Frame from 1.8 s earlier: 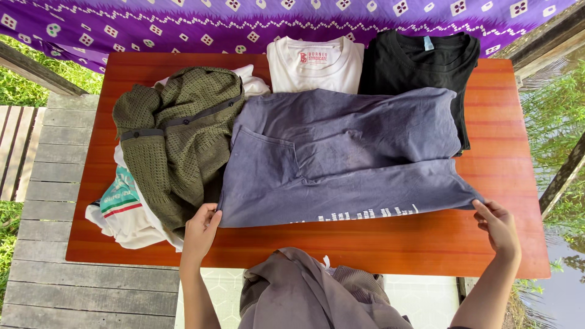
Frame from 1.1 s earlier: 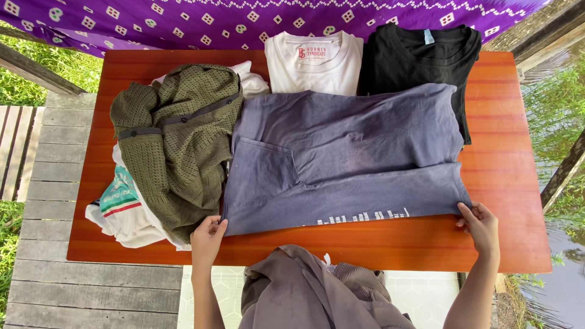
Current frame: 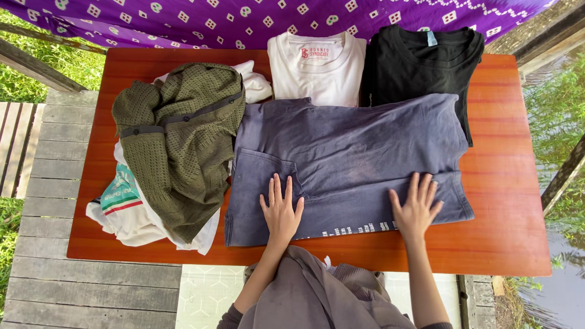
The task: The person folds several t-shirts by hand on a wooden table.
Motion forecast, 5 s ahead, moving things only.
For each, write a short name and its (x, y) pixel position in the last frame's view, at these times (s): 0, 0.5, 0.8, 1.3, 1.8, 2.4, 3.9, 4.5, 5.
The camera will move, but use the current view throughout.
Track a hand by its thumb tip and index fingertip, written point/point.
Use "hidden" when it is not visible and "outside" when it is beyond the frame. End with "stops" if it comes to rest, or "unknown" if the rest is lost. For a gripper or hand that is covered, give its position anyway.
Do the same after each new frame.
left hand: (302, 198)/(289, 177) (300, 199)/(288, 179) (257, 165)/(257, 151) (249, 162)/(250, 158) (250, 227)/(252, 222) (227, 201)/(230, 185) (271, 182)/(258, 164) (246, 119)/(235, 112) (240, 118)/(230, 120)
right hand: (390, 192)/(417, 174) (412, 185)/(444, 171) (315, 180)/(324, 159) (292, 169)/(292, 159) (303, 203)/(302, 199) (299, 191)/(296, 177) (419, 197)/(446, 186) (438, 118)/(457, 95) (444, 104)/(444, 98)

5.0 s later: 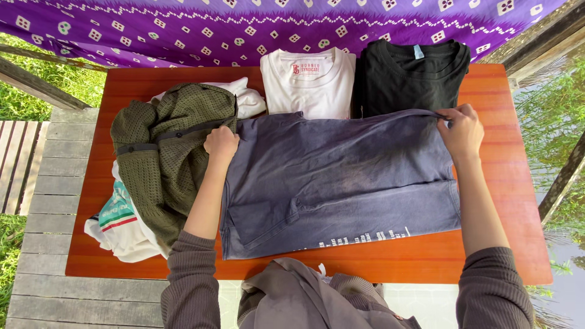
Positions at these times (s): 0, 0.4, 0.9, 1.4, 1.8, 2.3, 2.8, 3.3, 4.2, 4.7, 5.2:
blue-grey printed t-shirt: (340, 183) (342, 177) (340, 180) (338, 195) (343, 201) (339, 205) (349, 215) stops
left hand: (238, 136)/(228, 138) (239, 131)/(235, 133) (224, 148)/(223, 140) (219, 164)/(230, 166) (249, 187)/(237, 174) (272, 208)/(260, 190) (275, 208)/(267, 193) (261, 155)/(257, 148) (248, 188)/(247, 180) (246, 171)/(239, 152) (253, 199)/(249, 186)
right hand: (439, 120)/(438, 114) (453, 113)/(453, 105) (460, 127)/(457, 120) (461, 140)/(458, 138) (457, 174)/(483, 161) (450, 202)/(464, 210) (458, 219)/(479, 213) (476, 175)/(477, 180) (470, 181)/(466, 188) (470, 176)/(465, 175) (420, 187)/(426, 178)

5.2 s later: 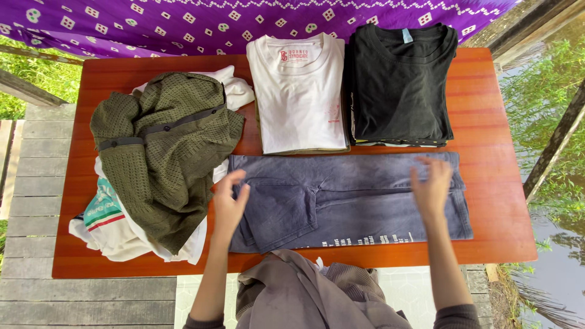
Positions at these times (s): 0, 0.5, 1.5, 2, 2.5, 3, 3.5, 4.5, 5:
left hand: (247, 187)/(242, 174) (300, 223)/(291, 196) (245, 192)/(242, 182) (255, 193)/(251, 186) (258, 190)/(256, 169) (253, 198)/(248, 176) (242, 158)/(235, 162) (229, 161)/(227, 160) (249, 202)/(246, 201)
right hand: (413, 169)/(419, 159) (322, 222)/(308, 217) (318, 185)/(316, 177) (311, 188)/(307, 182) (310, 189)/(305, 175) (313, 192)/(306, 177) (312, 198)/(307, 181) (312, 200)/(307, 183) (317, 197)/(315, 184)

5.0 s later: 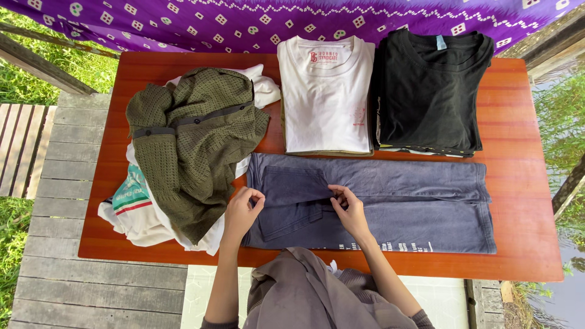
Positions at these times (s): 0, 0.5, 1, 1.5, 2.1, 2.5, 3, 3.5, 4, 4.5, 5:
left hand: (264, 200)/(261, 198) (267, 199)/(260, 196) (267, 195)/(260, 172) (264, 191)/(268, 176) (271, 170)/(264, 154) (312, 188)/(306, 170) (332, 199)/(333, 188) (359, 232)/(364, 222) (360, 233)/(366, 222) (360, 233)/(365, 223) (363, 255)/(358, 247)
right hand: (332, 200)/(330, 187) (332, 203)/(327, 194) (329, 205)/(325, 195) (328, 198)/(325, 184) (351, 198)/(351, 189) (436, 201)/(440, 193) (472, 211)/(477, 208) (465, 215)/(489, 206) (474, 234)/(494, 250) (480, 228)/(490, 238) (482, 225)/(488, 232)

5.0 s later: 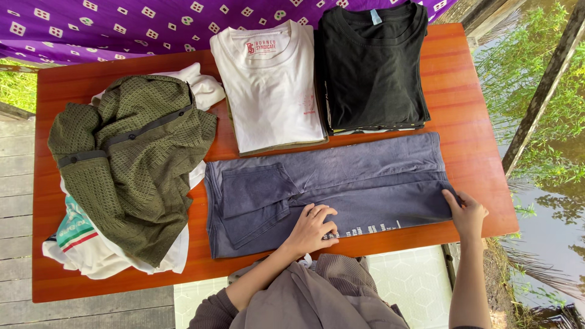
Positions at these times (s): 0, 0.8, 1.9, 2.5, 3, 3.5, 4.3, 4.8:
blue-grey printed t-shirt: (327, 193) (327, 195) (316, 197) (318, 197) (318, 197) (318, 196) (297, 199) (278, 206)
left hand: (336, 241)/(330, 233) (334, 238)/(328, 236) (334, 235)/(330, 233) (335, 234)/(330, 231) (335, 232)/(331, 231) (337, 231)/(334, 228) (360, 208)/(347, 172) (250, 220)/(245, 200)
right hand: (444, 191)/(451, 196) (443, 169)/(453, 178) (389, 193)/(403, 177) (382, 185)/(403, 164) (387, 163)/(399, 150) (411, 180)/(420, 173) (347, 188)/(349, 172) (325, 186)/(323, 172)

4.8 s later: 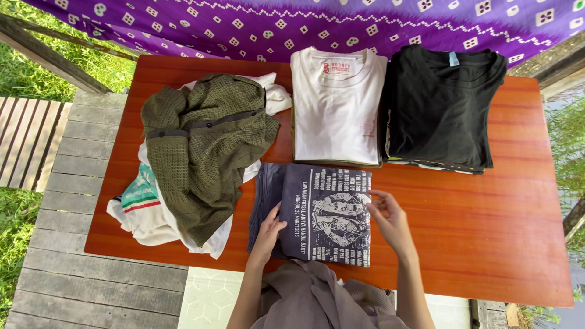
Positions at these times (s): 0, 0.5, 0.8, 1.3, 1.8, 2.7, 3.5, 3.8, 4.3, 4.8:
blue-grey printed t-shirt: (315, 215) (311, 213) (311, 212) (308, 210) (308, 212) (303, 215) (303, 210) (303, 210) (299, 209) (298, 208)
left hand: (285, 222)/(282, 202) (293, 224)/(276, 206) (297, 229)/(280, 208) (277, 227)/(266, 212) (273, 225)/(267, 212) (263, 221)/(251, 205) (290, 196)/(280, 176) (283, 188)/(281, 176) (244, 176)/(256, 173) (245, 193)/(259, 182)
right hand: (367, 206)/(368, 192) (300, 171)/(297, 161) (288, 165)/(295, 161) (274, 166)/(281, 161) (274, 159)/(281, 159) (296, 188)/(303, 166) (319, 222)/(331, 197) (273, 245)/(272, 239) (257, 260)/(243, 238) (253, 256)/(248, 242)

